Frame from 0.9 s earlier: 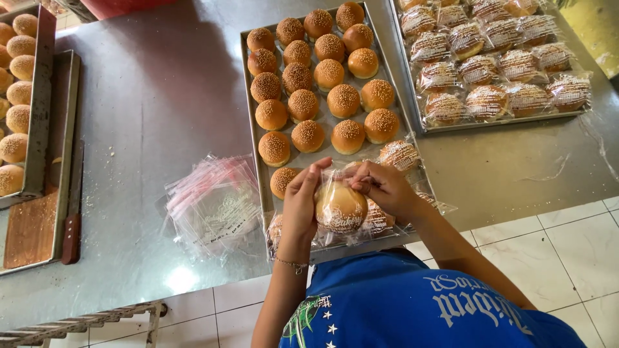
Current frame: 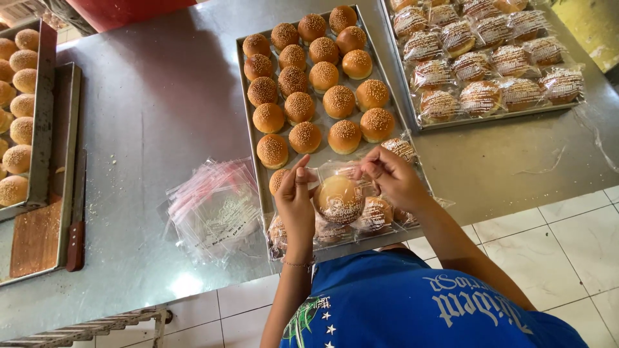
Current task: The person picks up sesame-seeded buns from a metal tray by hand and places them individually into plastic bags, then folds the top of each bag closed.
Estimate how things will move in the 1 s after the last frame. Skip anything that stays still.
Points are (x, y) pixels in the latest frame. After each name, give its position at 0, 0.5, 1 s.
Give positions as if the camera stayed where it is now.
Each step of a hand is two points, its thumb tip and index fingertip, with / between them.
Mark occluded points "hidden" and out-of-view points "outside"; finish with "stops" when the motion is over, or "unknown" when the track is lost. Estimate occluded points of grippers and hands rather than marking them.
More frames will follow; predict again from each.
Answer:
left hand: (298, 170)/(305, 156) (294, 176)/(294, 166) (286, 177)/(284, 160)
right hand: (367, 164)/(363, 170) (399, 133)/(402, 155) (341, 224)/(337, 171)

